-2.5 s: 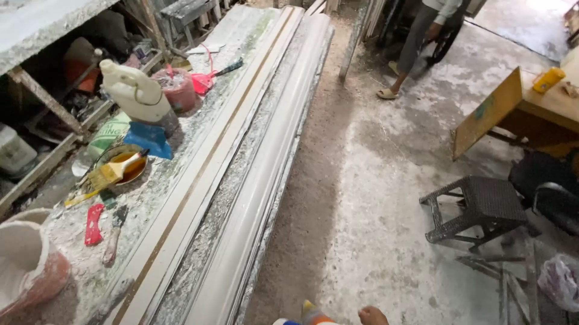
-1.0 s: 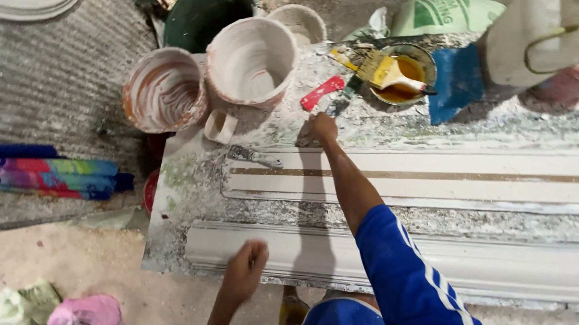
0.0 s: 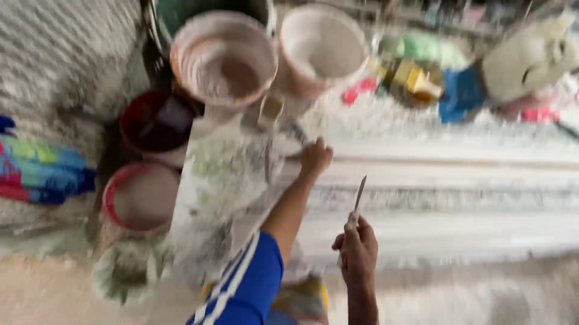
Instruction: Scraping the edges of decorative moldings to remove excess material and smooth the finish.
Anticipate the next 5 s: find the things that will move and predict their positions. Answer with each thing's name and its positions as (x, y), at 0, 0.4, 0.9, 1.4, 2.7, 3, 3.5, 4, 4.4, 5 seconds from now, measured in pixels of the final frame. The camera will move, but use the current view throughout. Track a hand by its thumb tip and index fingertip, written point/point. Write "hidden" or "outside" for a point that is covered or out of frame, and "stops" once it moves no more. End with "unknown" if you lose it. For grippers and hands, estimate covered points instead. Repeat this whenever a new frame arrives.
red-handled putty knife with dark blade: (355, 215) (301, 247) (208, 207) (212, 183) (198, 184) (222, 232) (340, 225) (438, 250) (386, 202) (286, 190)
gray plaster-crusted scraper: (300, 136) (244, 177) (203, 194) (199, 193) (184, 207) (162, 207) (317, 125) (345, 77) (340, 83) (340, 83)
left hand: (327, 146)/(322, 144) (246, 199)/(242, 187) (200, 211)/(202, 197) (193, 210)/(202, 202) (166, 228)/(173, 232) (151, 222)/(156, 216) (301, 150)/(303, 133) (342, 100)/(342, 91) (298, 166)/(297, 156) (264, 183)/(264, 164)
right hand: (350, 219)/(354, 212) (296, 254)/(296, 250) (203, 218)/(212, 203) (200, 193)/(206, 193) (186, 194)/(198, 187) (210, 234)/(234, 225) (332, 234)/(338, 225) (436, 254)/(436, 244) (391, 210)/(389, 205) (291, 204)/(290, 200)

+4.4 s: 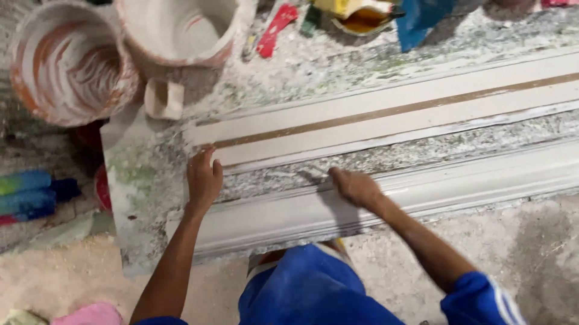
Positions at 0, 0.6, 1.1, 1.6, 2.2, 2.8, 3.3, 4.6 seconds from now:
red-handled putty knife with dark blade: (331, 174) (215, 182) (204, 180) (277, 196) (286, 187) (313, 176) (344, 165) (491, 144)
left hand: (216, 156)/(216, 144) (188, 180)/(186, 158) (179, 178)/(177, 159) (238, 165)/(227, 135) (235, 163)/(227, 135) (226, 164)/(220, 136) (279, 159)/(274, 130) (313, 150)/(296, 117)
right hand: (337, 182)/(338, 175) (223, 195)/(223, 191) (212, 191)/(214, 188) (304, 177)/(299, 176) (314, 164)/(308, 161) (346, 160)/(340, 158) (373, 148)/(367, 143) (538, 122)/(517, 125)

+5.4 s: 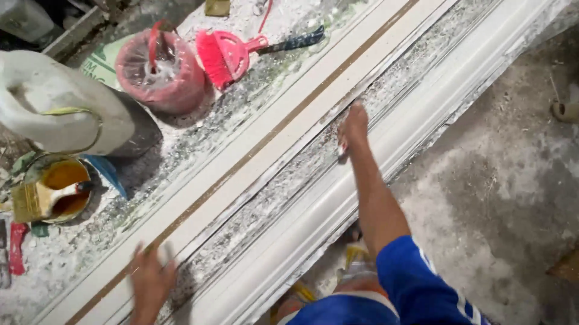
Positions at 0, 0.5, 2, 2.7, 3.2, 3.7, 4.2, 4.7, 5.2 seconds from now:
red-handled putty knife with dark blade: (345, 137) (406, 78) outside outside outside outside outside outside outside
left hand: (172, 263)/(159, 245) (336, 118)/(309, 100) outside outside stops
right hand: (360, 103)/(348, 109) (419, 45)/(404, 62) outside outside outside outside outside outside outside

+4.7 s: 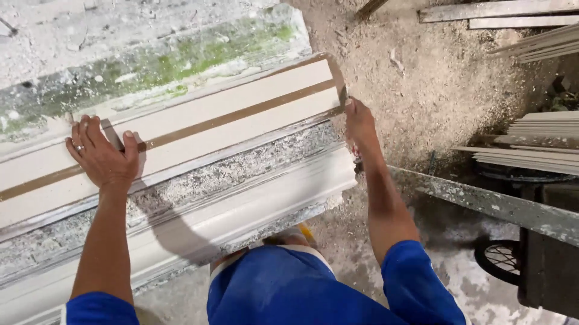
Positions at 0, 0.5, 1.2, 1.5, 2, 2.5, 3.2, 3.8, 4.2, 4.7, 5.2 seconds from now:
red-handled putty knife with dark blade: (347, 113) (342, 133) (331, 70) (326, 64) (301, 59) (295, 61) (185, 94) (102, 120) (151, 111) (115, 133) (110, 132)
left hand: (125, 133)/(96, 120) (121, 132)/(92, 120) (117, 139)/(80, 133) (132, 158)/(75, 171) (146, 158)/(76, 165) (149, 155)/(80, 159) (144, 157)/(78, 159) (144, 158)/(77, 160) (142, 160)/(76, 162) (138, 162)/(82, 163) (48, 195)/(26, 196)
right hand: (352, 103)/(342, 105) (349, 127)/(341, 141) (335, 77)/(336, 65) (328, 69)/(322, 59) (305, 69)/(295, 56) (299, 69)/(289, 56) (195, 96)/(182, 83) (113, 121)/(121, 112) (153, 113)/(143, 100) (111, 141)/(109, 126) (105, 140)/(101, 120)

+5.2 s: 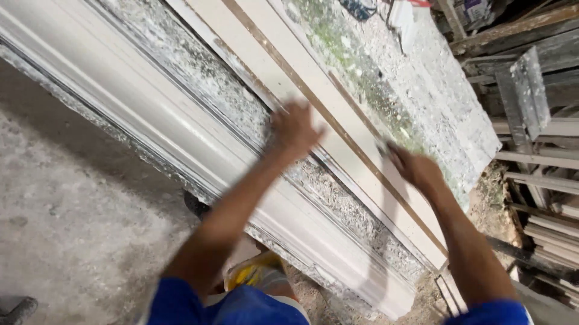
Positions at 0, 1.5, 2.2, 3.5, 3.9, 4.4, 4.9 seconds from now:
red-handled putty knife with dark blade: (387, 149) (288, 25) outside outside outside outside outside
left hand: (329, 126)/(312, 105) (282, 75)/(240, 24) outside outside outside outside outside
right hand: (388, 152)/(387, 136) (283, 32)/(286, 26) outside outside outside outside outside

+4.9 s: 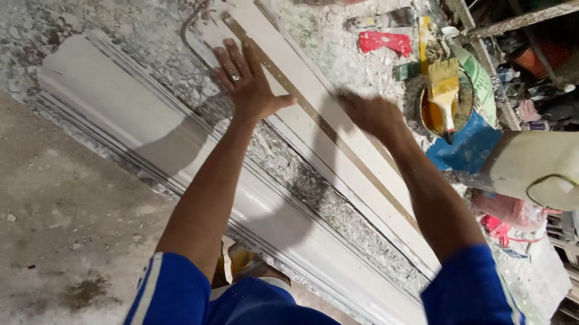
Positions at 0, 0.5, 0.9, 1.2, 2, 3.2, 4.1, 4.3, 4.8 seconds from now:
red-handled putty knife with dark blade: (344, 97) (347, 105) (293, 38) outside (272, 17) (293, 133) (226, 75) (220, 67) (203, 67)
left hand: (300, 102)/(245, 44) (294, 98)/(247, 43) (295, 102)/(248, 46) (296, 103)/(250, 47) (294, 101)/(246, 48) (214, 83)/(214, 69) (205, 22)/(211, 9) (208, 36)/(199, 42) (233, 31)/(224, 36)
right hand: (343, 101)/(345, 93) (340, 113)/(341, 103) (287, 47)/(289, 36) (261, 3)/outside (274, 25)/(275, 13) (293, 153)/(286, 128) (205, 86)/(213, 65) (210, 86)/(215, 61) (192, 82)/(203, 56)

